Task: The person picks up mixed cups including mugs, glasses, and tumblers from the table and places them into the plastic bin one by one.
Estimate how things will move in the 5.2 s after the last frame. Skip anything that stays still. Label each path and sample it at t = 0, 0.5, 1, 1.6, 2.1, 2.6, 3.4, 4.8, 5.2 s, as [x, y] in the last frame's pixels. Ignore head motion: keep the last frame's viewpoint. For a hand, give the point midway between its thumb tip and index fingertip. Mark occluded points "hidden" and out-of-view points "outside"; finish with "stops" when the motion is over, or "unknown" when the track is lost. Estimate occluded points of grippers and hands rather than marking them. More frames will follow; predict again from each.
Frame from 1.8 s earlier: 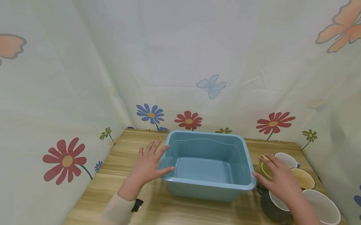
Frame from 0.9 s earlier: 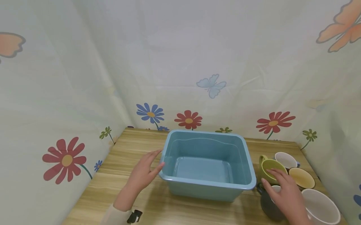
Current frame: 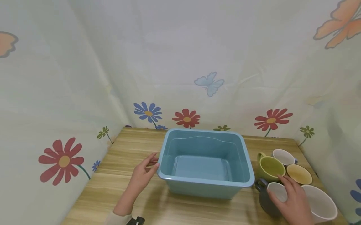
right hand: [267, 181] [270, 186] [271, 188] [269, 192] [269, 191] unknown

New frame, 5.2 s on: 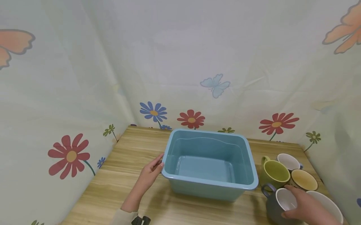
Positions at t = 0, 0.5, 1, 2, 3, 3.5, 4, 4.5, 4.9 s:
dark gray mug: [282, 205] [287, 203] [289, 199] [301, 184] [287, 159] [275, 152] [266, 149] [258, 147] [249, 145]
right hand: [277, 198] [282, 197] [284, 192] [298, 177] [284, 154] [272, 148] [261, 146] [253, 143] [244, 142]

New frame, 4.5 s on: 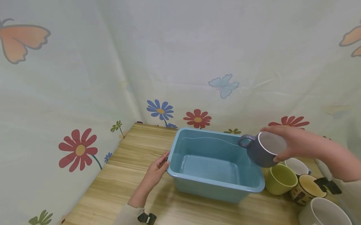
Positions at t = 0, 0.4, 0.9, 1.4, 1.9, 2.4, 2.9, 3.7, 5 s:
dark gray mug: [266, 149] [257, 147] [243, 148] [236, 147] [228, 147] [220, 148] [215, 148] [205, 151] [196, 155]
right hand: [261, 145] [252, 143] [238, 144] [230, 143] [224, 143] [216, 144] [210, 144] [199, 147] [191, 151]

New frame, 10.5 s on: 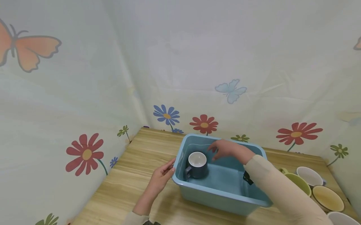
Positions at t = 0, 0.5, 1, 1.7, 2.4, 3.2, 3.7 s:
right hand: [206, 155] [214, 152] [225, 152] [240, 162] [258, 172] [283, 189] [304, 201]

